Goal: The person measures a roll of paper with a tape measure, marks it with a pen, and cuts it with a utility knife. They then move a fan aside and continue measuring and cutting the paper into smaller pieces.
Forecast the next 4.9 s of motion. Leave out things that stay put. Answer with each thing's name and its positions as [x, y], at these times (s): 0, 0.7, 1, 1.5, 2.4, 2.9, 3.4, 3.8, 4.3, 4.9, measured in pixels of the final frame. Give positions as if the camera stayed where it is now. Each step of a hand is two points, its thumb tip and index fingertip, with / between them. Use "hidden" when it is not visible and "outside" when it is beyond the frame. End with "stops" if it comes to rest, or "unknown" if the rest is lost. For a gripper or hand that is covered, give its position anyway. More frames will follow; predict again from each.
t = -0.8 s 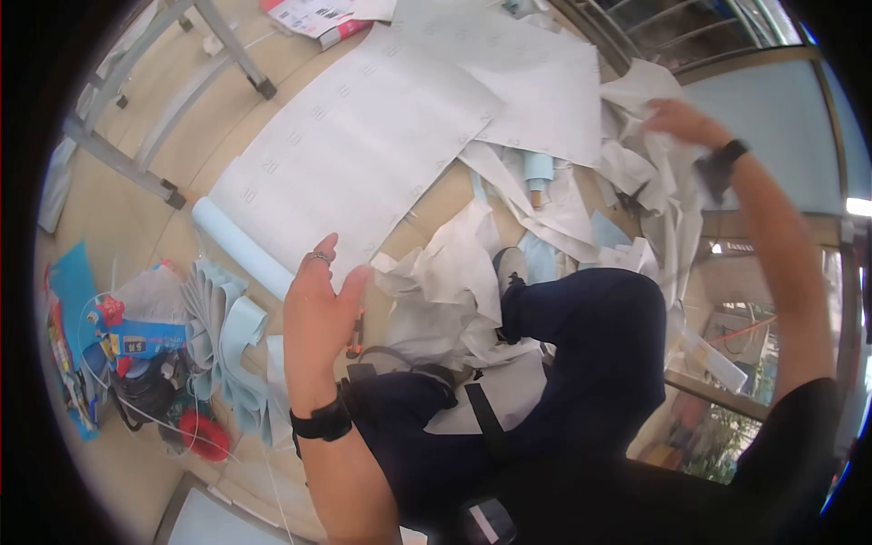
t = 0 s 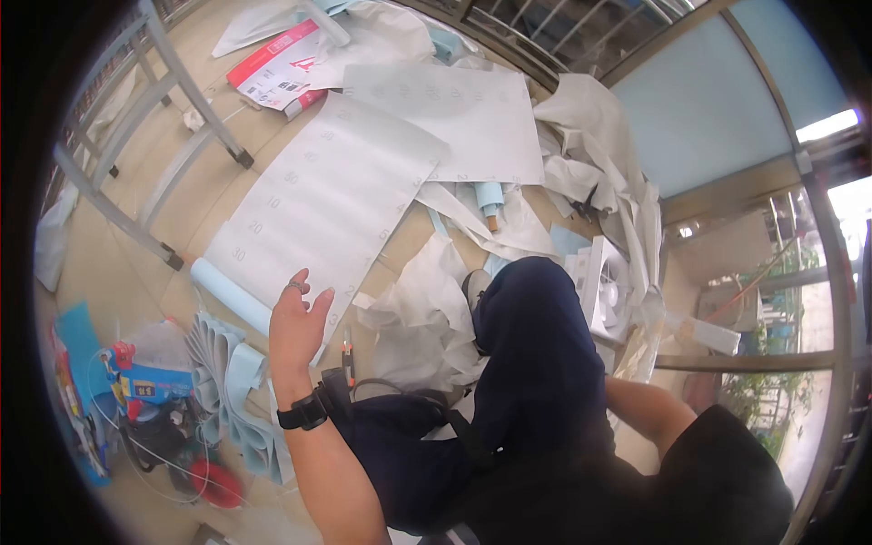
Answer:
crumpled white backing paper: [420, 313] [420, 313] [420, 313] [420, 313] [420, 313] [420, 313] [478, 253] [470, 245] [505, 250] [674, 184]
left hand: [327, 293]/[301, 274] [336, 298]/[313, 282] [331, 282]/[309, 267] [296, 305]/[266, 289] [297, 315]/[271, 295] [268, 325]/[242, 300] [271, 352]/[240, 324] [266, 357]/[236, 339] [280, 357]/[249, 334] [278, 363]/[245, 344]
right hand: [566, 393]/[564, 381] [575, 390]/[575, 385] [575, 368]/[574, 366] [532, 196]/[528, 192] [583, 198]/[578, 177] [588, 259]/[586, 254] [486, 302]/[510, 278] [479, 288]/[491, 277] [515, 289]/[517, 292] [715, 210]/[717, 200]

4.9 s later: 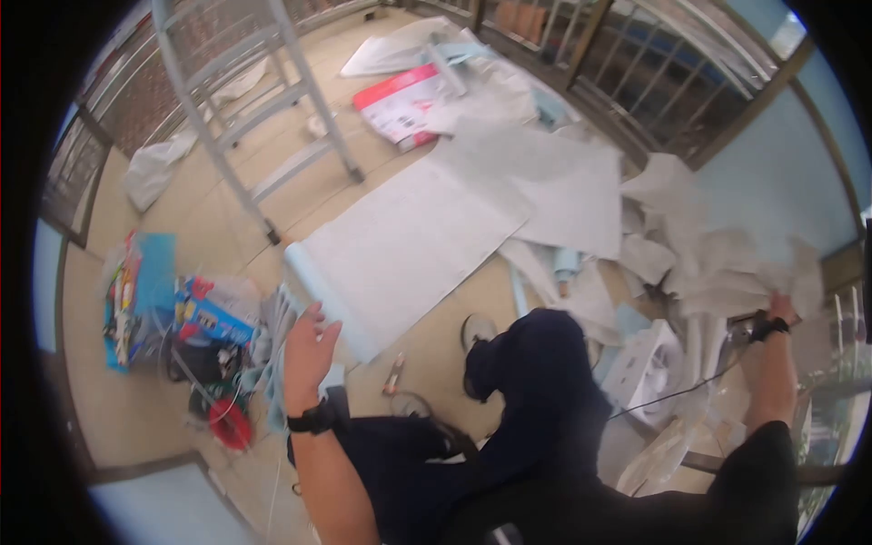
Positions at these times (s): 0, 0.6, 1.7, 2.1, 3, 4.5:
crumpled white backing paper: [743, 275] [742, 301] stops
left hand: [334, 329]/[315, 308] [384, 356]/[370, 350] [371, 332]/[348, 319] [356, 347]/[348, 335] [395, 442]/[385, 439] [389, 312]/[355, 290]
right hand: [773, 303]/[776, 293] [560, 285]/[552, 262] [451, 303]/[433, 281] [506, 234]/[504, 239] [489, 250]/[489, 253] [367, 306]/[372, 296]

